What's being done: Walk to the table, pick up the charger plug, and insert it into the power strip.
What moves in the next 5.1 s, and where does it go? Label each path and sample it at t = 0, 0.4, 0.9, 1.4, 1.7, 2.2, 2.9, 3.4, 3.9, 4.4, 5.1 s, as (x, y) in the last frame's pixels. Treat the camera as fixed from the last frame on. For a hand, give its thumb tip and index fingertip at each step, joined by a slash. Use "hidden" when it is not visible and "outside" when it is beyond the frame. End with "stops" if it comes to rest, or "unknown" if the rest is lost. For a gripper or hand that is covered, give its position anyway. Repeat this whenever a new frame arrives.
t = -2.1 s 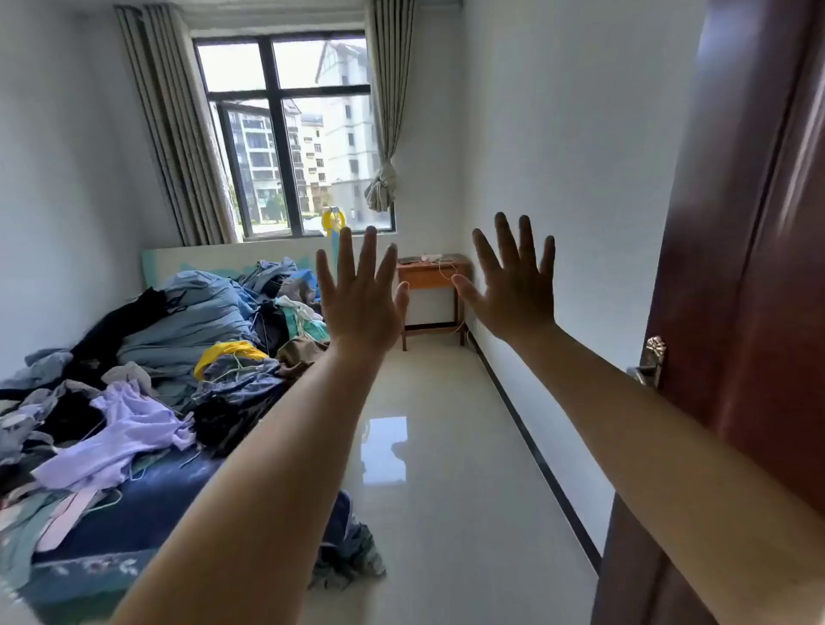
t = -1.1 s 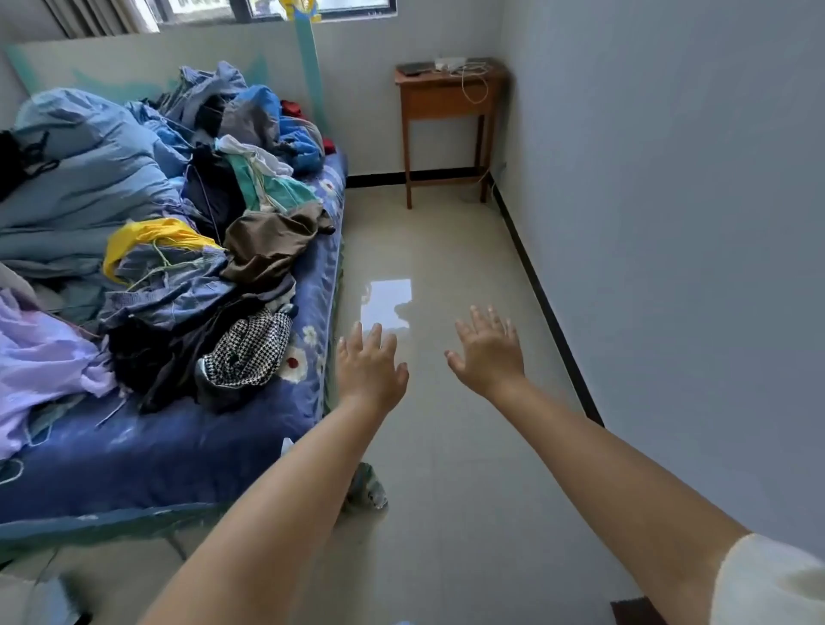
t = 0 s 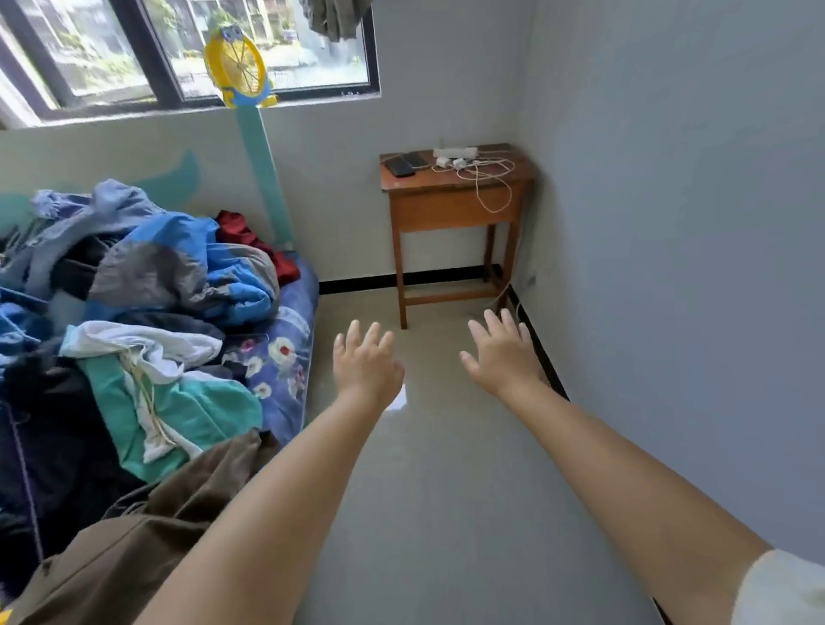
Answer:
white charger plug: (442, 161) (442, 161) (442, 161) (442, 161) (442, 161) (442, 161) (452, 136) stops
left hand: (394, 356)/(388, 327) (379, 234)/(376, 223) (410, 173)/(407, 163) (405, 160)/(402, 155) (408, 162)/(404, 158) (414, 165)/(411, 162) (419, 164)/(416, 160) (420, 147)/(415, 160) (420, 153)/(415, 160) (418, 164)/(415, 160) (418, 165)/(415, 161)
right hand: (462, 348)/(470, 317) (431, 231)/(437, 212) (446, 175)/(449, 163) (442, 157)/(446, 149) (445, 158)/(450, 153) (437, 166)/(445, 161) (452, 142)/(452, 134) (453, 143)/(450, 140) stops

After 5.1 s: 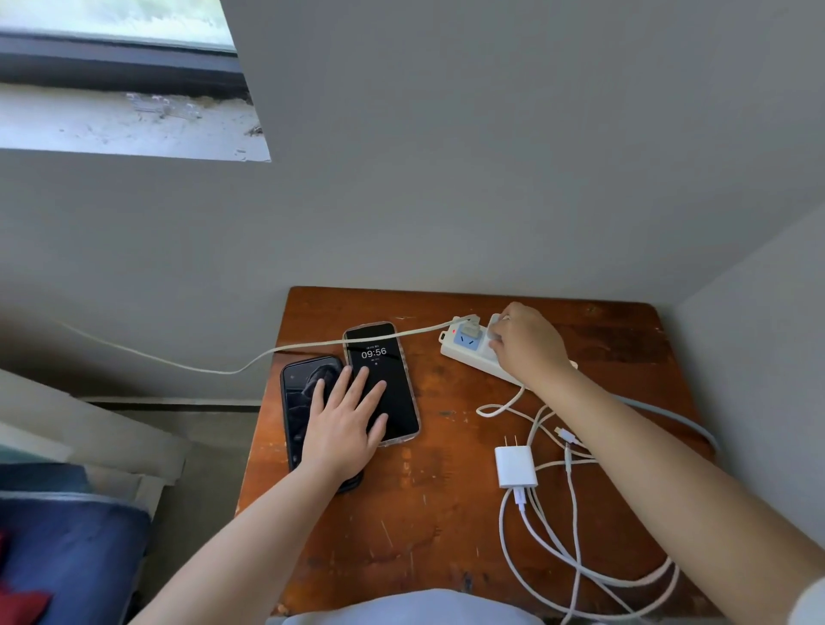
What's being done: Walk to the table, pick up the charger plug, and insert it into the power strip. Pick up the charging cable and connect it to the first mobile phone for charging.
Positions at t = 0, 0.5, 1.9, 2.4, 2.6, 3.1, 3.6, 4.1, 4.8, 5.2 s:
phone in a black case: (313, 416) (313, 416) (313, 416) (313, 416) (313, 416) (313, 416) (313, 416) (321, 429) (321, 453) (320, 457)
white charging cable: (574, 497) (574, 497) (574, 497) (574, 497) (587, 531) (557, 538) (444, 499) (454, 483) (400, 483) (400, 490)
left hand: (385, 408)/(381, 372) (385, 407)/(381, 372) (385, 407)/(381, 372) (385, 407)/(383, 372) (385, 408)/(383, 372) (384, 409)/(382, 374) (385, 419)/(389, 384) (288, 469)/(365, 423) (319, 503)/(369, 426) (327, 509)/(355, 418)
right hand: (494, 342)/(494, 312) (493, 330)/(493, 314) (543, 417)/(543, 395) (525, 517)/(550, 493) (545, 539)/(580, 521) (558, 560)/(558, 553) (468, 524)/(457, 520) (426, 432)/(435, 419) (393, 479)/(395, 467) (403, 520)/(402, 503)

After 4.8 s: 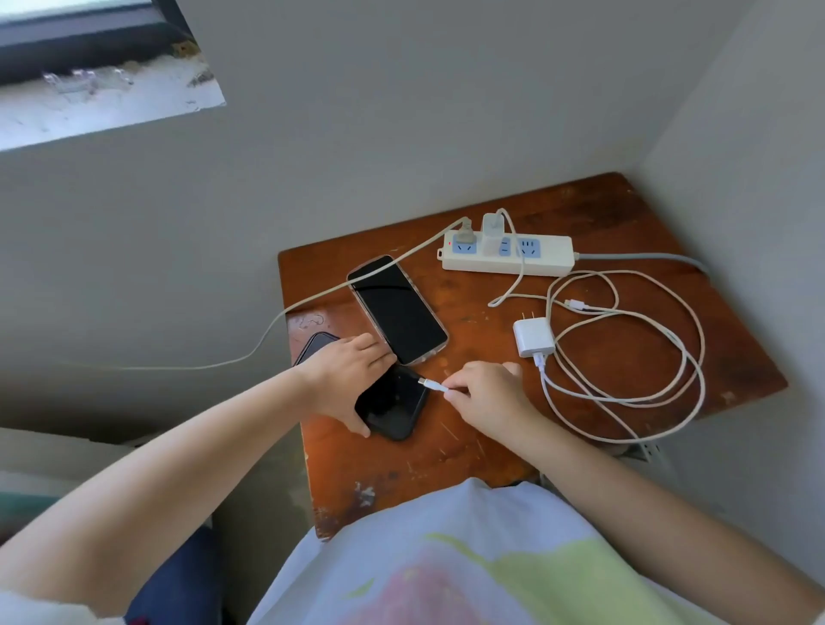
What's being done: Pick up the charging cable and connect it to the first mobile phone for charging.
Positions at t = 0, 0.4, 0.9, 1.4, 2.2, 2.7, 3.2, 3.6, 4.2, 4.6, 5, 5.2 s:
phone in a black case: (365, 385) (367, 384) (370, 382) (378, 387) (383, 385) (386, 387) (383, 381) (384, 379) (385, 383) (387, 388) (378, 388) (369, 382)
white charging cable: (445, 389) (445, 384) (445, 383) (450, 387) (455, 379) (458, 383) (452, 381) (455, 383) (457, 384) (461, 394) (451, 421) (406, 476)
left hand: (379, 426)/(401, 349) (390, 423)/(386, 342) (392, 425)/(381, 344) (395, 436)/(387, 354) (406, 425)/(393, 344) (412, 424)/(402, 343) (408, 418)/(400, 335) (403, 419)/(399, 339) (413, 416)/(409, 335) (416, 420)/(416, 339) (397, 422)/(415, 348) (381, 420)/(411, 350)
right hand: (440, 379)/(437, 372) (462, 407)/(458, 390) (465, 411)/(461, 392) (470, 411)/(466, 396) (474, 402)/(470, 386) (474, 401)/(467, 389) (466, 402)/(460, 385) (470, 396)/(466, 385) (474, 393)/(470, 386) (478, 404)/(473, 396) (460, 428)/(458, 421) (475, 405)/(471, 398)

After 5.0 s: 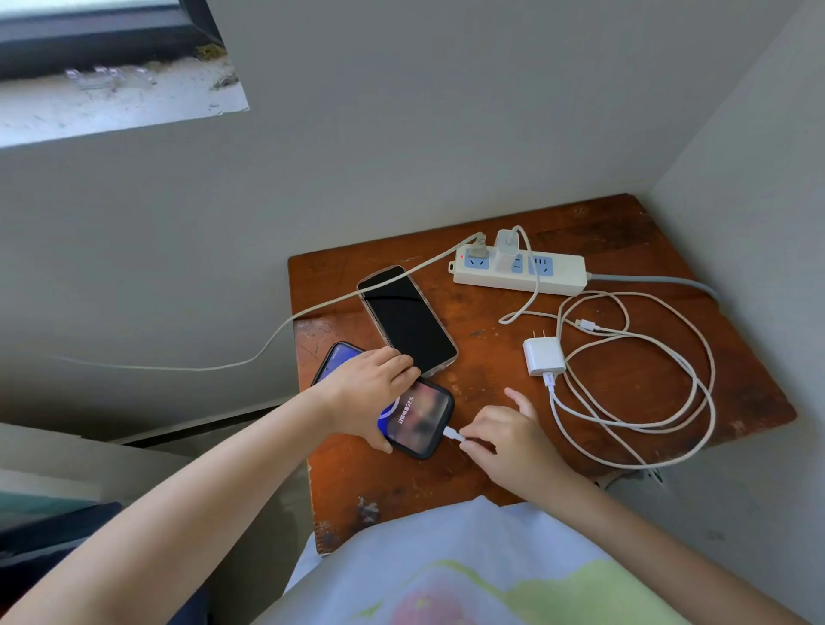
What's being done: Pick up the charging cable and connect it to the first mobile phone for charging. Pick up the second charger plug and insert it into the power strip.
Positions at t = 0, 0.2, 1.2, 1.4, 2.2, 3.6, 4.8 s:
white charger plug: (544, 356) (544, 356) (544, 356) (541, 353) (579, 246) hidden (544, 240)
phone in a black case: (385, 401) (376, 394) (367, 396) stops
white charging cable: (460, 438) (413, 495) stops
white charging cable: (635, 376) (635, 376) (635, 376) (635, 376) (641, 365) (643, 344) (631, 348)
left hand: (403, 436)/(424, 361) (387, 433)/(419, 363) (383, 437)/(418, 381) (451, 408)/(459, 373) (487, 361)/(452, 322) (483, 356)/(445, 319) (481, 356)/(442, 319)
right hand: (467, 445)/(466, 438) (483, 422)/(479, 415) (516, 415)/(520, 390) (513, 376)/(554, 339) (584, 260)/(565, 230) (550, 236)/(522, 229) (566, 243)/(541, 238)

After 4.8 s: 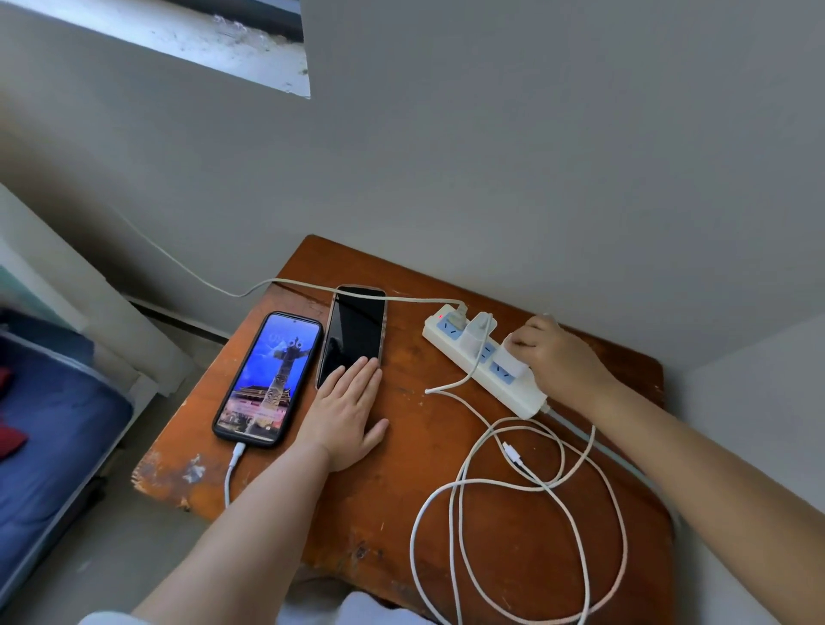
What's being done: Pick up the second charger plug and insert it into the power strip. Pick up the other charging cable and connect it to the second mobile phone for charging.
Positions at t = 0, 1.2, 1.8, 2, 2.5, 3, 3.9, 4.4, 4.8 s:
phone in a clear case: (353, 338) (353, 338) (353, 338) (353, 338) (355, 341) (353, 348) (369, 408) (370, 424) (369, 428)
white charging cable: (522, 503) (521, 505) (521, 505) (523, 512) (526, 513) (505, 530) (497, 531) (502, 531) (504, 533)
left hand: (391, 413)/(381, 358) (391, 414)/(380, 358) (389, 413)/(381, 361) (391, 413)/(385, 362) (336, 382)/(396, 374) (331, 381)/(391, 385) (375, 472)/(439, 409) (386, 491)/(443, 415) (387, 495)/(445, 418)
right hand: (536, 362)/(516, 343) (531, 394)/(522, 366) (539, 399)/(521, 369) (533, 379)/(518, 352) (532, 487)/(527, 465) (499, 517)/(495, 502) (434, 510)/(430, 511) (436, 515)/(434, 511) (437, 476)/(428, 473)

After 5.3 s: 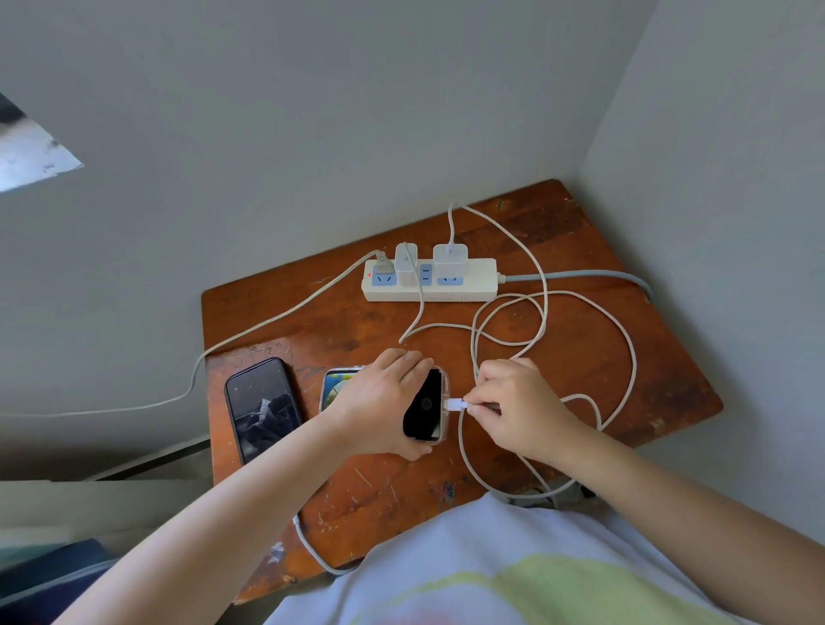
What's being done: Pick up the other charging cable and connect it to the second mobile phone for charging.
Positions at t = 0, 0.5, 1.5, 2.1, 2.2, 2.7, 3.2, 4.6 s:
phone in a clear case: (384, 405) (375, 399) (349, 385) (343, 389) stops
white charging cable: (535, 387) (536, 385) (514, 387) (524, 374) stops
left hand: (437, 440)/(437, 352) (418, 441)/(437, 362) (355, 430)/(410, 386) (356, 426)/(400, 407) (356, 428)/(399, 406) (440, 404)/(431, 366) (453, 386)/(417, 353) (452, 387)/(417, 354)
right hand: (475, 413)/(466, 414) (455, 420)/(451, 417) (458, 444)/(453, 437) (482, 429)/(470, 397) (478, 425)/(471, 398) (480, 398)/(471, 387) (483, 400)/(472, 380) (487, 402)/(471, 376)

